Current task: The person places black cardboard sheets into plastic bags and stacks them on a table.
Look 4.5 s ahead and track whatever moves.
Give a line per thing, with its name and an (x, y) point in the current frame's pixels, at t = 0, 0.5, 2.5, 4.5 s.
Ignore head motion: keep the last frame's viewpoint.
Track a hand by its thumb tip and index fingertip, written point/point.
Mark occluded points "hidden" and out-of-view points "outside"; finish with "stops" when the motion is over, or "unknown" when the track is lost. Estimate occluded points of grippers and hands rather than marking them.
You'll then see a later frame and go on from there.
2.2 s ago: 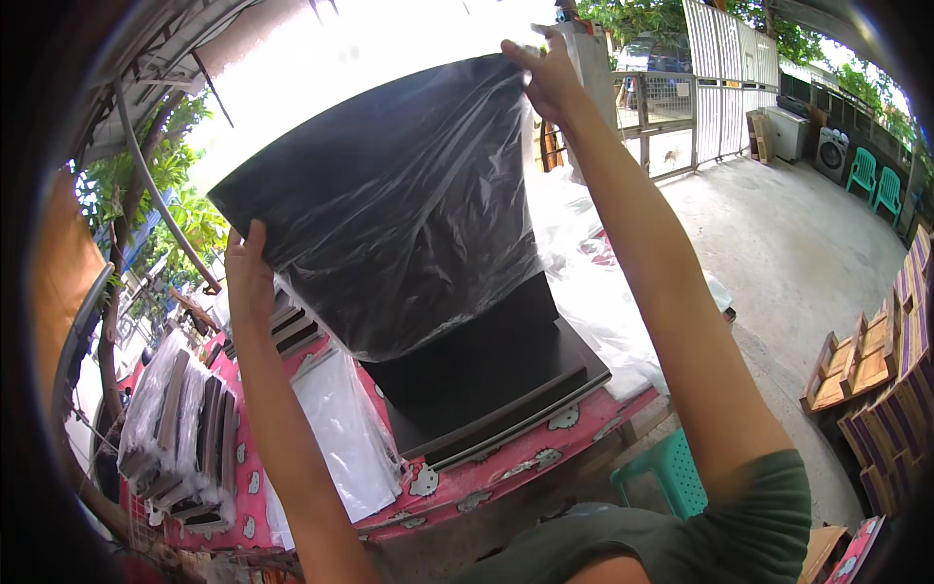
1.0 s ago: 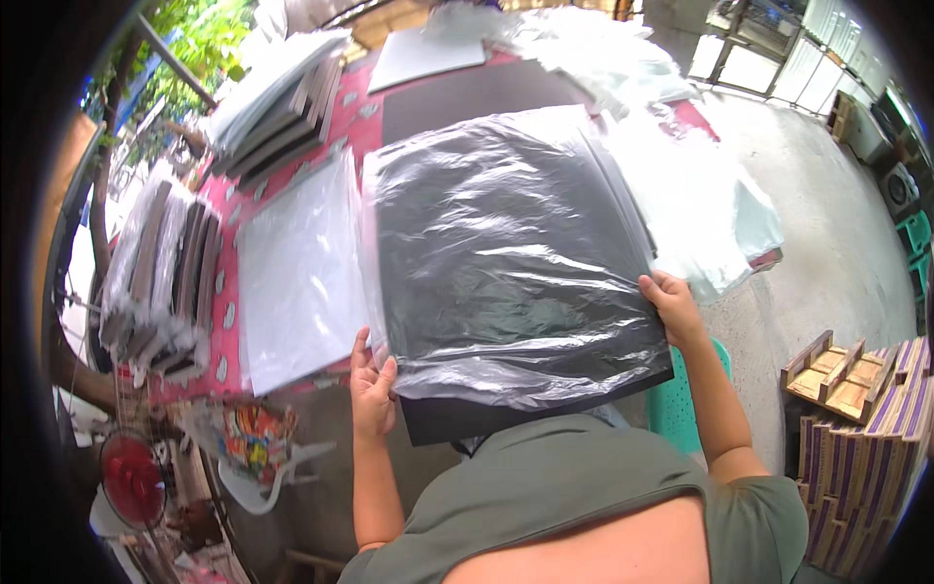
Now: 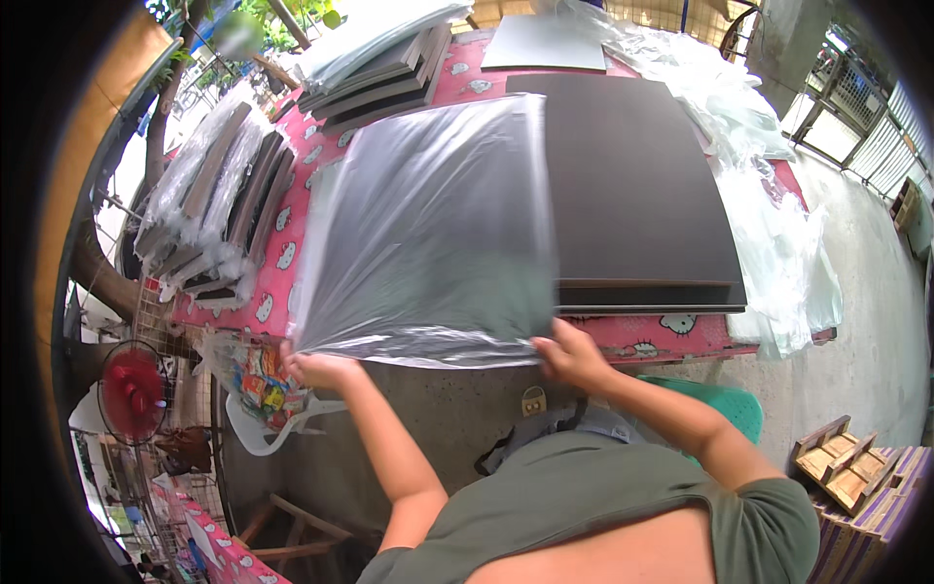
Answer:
black cardboard sheet: (430, 234) (374, 246) (411, 259) (411, 259)
clear plastic bag: (430, 234) (381, 246) (418, 248) (418, 248)
clear plastic bag: hidden hidden (605, 250) (698, 337)
clear plastic bag: hidden hidden (766, 248) (801, 249)
left hand: (289, 366)/(287, 355) (294, 330)/(287, 326) (476, 174)/(440, 174) (513, 313)/(511, 296)
right hand: (533, 343)/(546, 344) (589, 350)/(592, 342) (781, 271)/(775, 259) (732, 323)/(727, 318)

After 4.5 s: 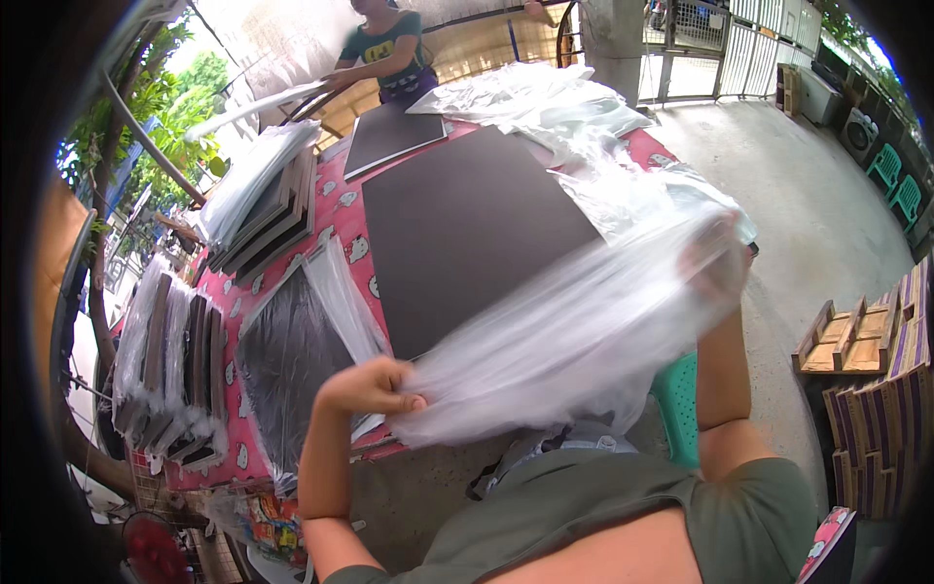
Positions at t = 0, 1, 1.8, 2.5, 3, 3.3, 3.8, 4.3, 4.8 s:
black and white cardboard sheet: (467, 234) (467, 234) (480, 228) (398, 82) (422, 76) (448, 147) (500, 307) (493, 345) (468, 323)
clear plastic bag: (569, 339) (555, 335) (504, 318) outside outside (436, 96) (463, 204) (486, 315) (473, 313)
left hand: (395, 390)/(393, 377) (384, 388)/(413, 377) (397, 357)/(392, 362) (183, 121)/(183, 115) (244, 109)/(245, 111) (303, 202)/(307, 197) (342, 282)/(339, 257) (391, 443)/(373, 415) (368, 429)/(357, 438)
right hand: (606, 308)/(600, 306) (664, 299)/(657, 299) (603, 266)/(605, 263) outside outside (582, 88)/(579, 71) (549, 170)/(567, 148) (636, 344)/(625, 317) (600, 437)/(597, 388)

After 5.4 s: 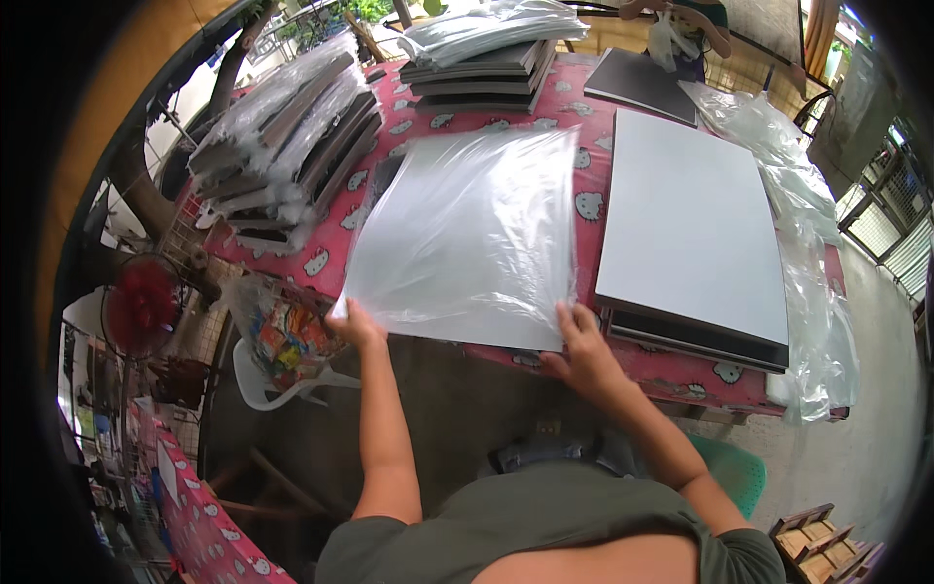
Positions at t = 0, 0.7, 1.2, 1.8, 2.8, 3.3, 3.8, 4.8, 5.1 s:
black and white cardboard sheet: (467, 241) (441, 251) (452, 244) (440, 234) (531, 256) stops
clear plastic bag: (470, 231) (449, 242) (461, 236) (447, 230) (531, 248) stops
clear plastic bag: (810, 314) (810, 314) (810, 314) (810, 314) (825, 319) (799, 307) (770, 290) (726, 341) (716, 321)
left hand: (352, 298)/(338, 303) (335, 326)/(326, 342) (345, 319)/(334, 332) (338, 304)/(322, 319) (850, 327)/(852, 313) (830, 257)/(823, 263) (783, 235)/(786, 239) (735, 258)/(736, 255) (696, 256)/(697, 249)
right hand: (550, 370)/(567, 315) (636, 463)/(636, 472) (632, 466)/(633, 473) (618, 470)/(615, 471) (877, 328)/(883, 313) (860, 333)/(858, 329) (843, 317)/(846, 316) (786, 321)/(785, 323) (792, 306)/(795, 305)

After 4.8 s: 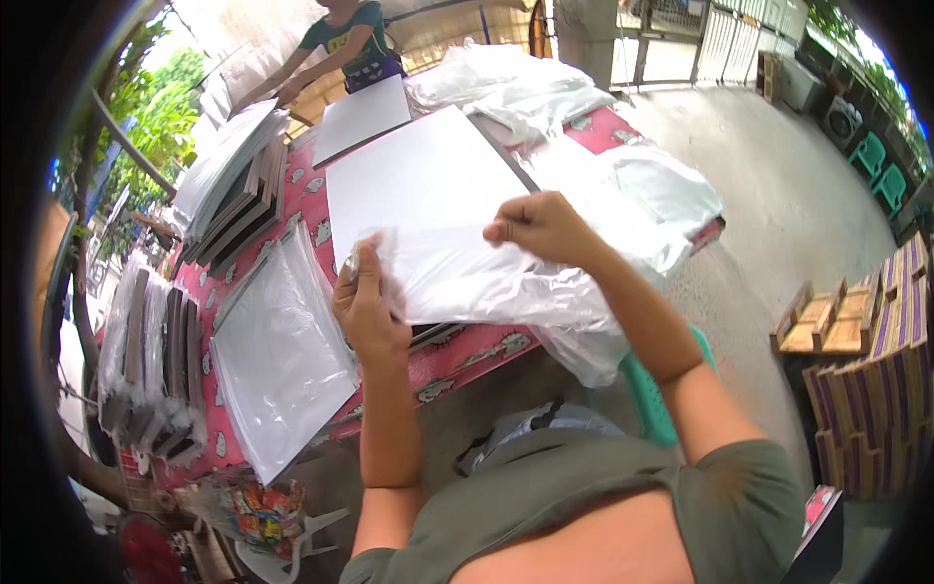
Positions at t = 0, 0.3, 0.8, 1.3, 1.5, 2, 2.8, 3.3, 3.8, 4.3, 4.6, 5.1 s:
black and white cardboard sheet: (423, 197) (423, 197) (423, 197) (423, 197) (423, 197) (423, 197) (423, 197) (427, 204) (440, 213) (433, 279) (371, 93) (363, 100)
clear plastic bag: (489, 285) (462, 278) (505, 330) (495, 344) (440, 379) (460, 371) (515, 331) (459, 284) (464, 302) (466, 325) (320, 10) (353, 79)
left hand: (371, 243)/(383, 234) (348, 267)/(360, 255) (376, 323)/(384, 312) (354, 388)/(365, 344) (292, 422)/(309, 409) (278, 397)/(310, 377) (356, 386)/(391, 372) (344, 319)/(346, 315) (355, 341)/(348, 336) (240, 398)/(240, 372) (146, 159)/(149, 151) (262, 187)/(260, 183)
right hand: (486, 235)/(498, 234) (473, 221)/(479, 216) (568, 296)/(558, 301) (590, 274)/(570, 270) (589, 305)/(566, 307) (594, 325)/(572, 317) (596, 294)/(590, 285) (567, 219)/(571, 218) (565, 255)/(570, 246) (634, 193)/(610, 166) outside (504, 55)/(505, 48)

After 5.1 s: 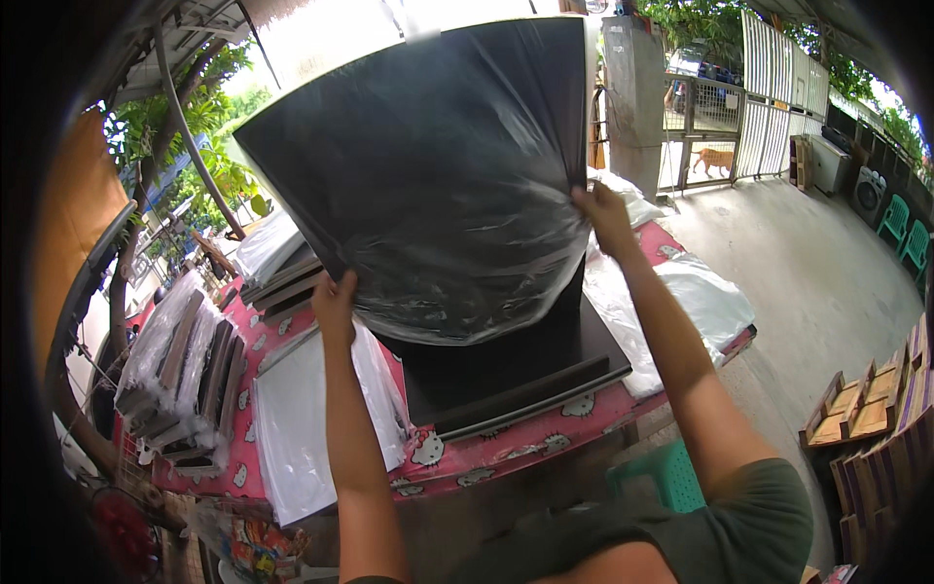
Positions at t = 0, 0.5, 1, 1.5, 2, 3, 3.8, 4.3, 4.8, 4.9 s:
black and white cardboard sheet: (445, 204) (518, 412) (496, 408) (308, 403) (331, 416) (306, 425) stops
clear plastic bag: (438, 182) (502, 354) (499, 406) (311, 400) (335, 413) (308, 420) stops
clear plastic bag: hidden hidden hidden hidden hidden (647, 269) (497, 361) (467, 360) (439, 380) (447, 374)
clear plastic bag: hidden hidden hidden hidden hidden (677, 273) (754, 280) (679, 307) (690, 310) (690, 310)
left hand: (348, 266)/(344, 261) (420, 456)/(376, 405) (385, 519)/(378, 504) (250, 505)/(247, 496) (281, 521)/(279, 517) (609, 246)/(609, 242) (406, 376)/(393, 375) (372, 364)/(376, 364) (352, 354)/(356, 352) (355, 344)/(356, 347)
right hand: (573, 186)/(574, 177) (606, 382)/(599, 342) (651, 487)/(637, 456) (399, 454)/(392, 439) (418, 485)/(404, 461) (705, 241)/(699, 222) (836, 244)/(830, 240) (669, 360)/(652, 337) (408, 323)/(415, 321) (410, 316)/(415, 313)

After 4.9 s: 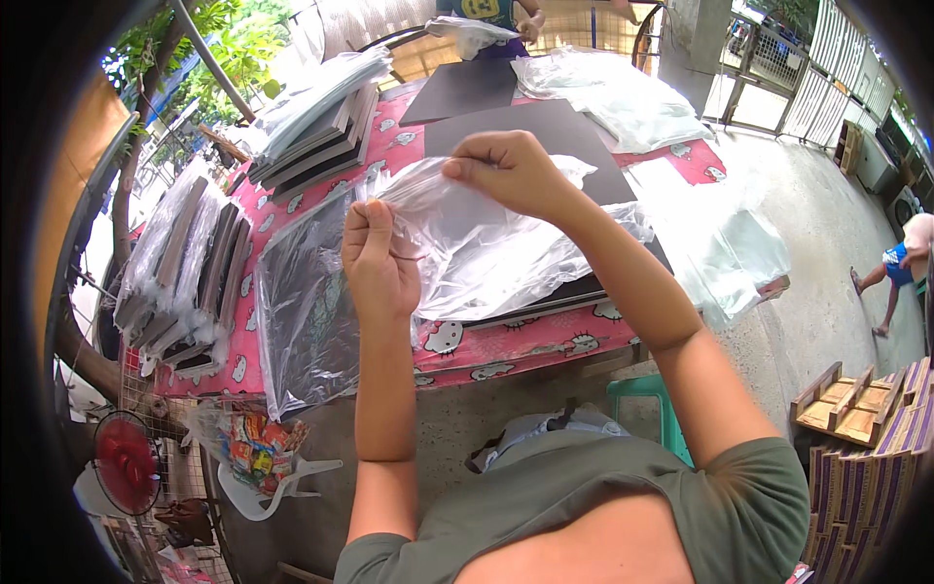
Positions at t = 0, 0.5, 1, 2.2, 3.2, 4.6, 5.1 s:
black and white cardboard sheet: (547, 139) (547, 139) (547, 139) (547, 139) (544, 205) (484, 84) (538, 284)
clear plastic bag: (489, 248) (535, 264) (530, 357) (588, 323) (551, 289) (475, 36) (513, 206)
left hand: (379, 205)/(380, 209) (459, 238)/(465, 227) (463, 381)/(466, 376) (371, 344)/(395, 336) (422, 307)/(421, 324) (357, 157)/(360, 153) (414, 282)/(385, 260)
right hand: (452, 174)/(457, 173) (578, 287)/(581, 284) (684, 343)/(669, 338) (732, 265)/(702, 270) (651, 260)/(659, 268) (636, 100)/(652, 77) (617, 212)/(624, 184)

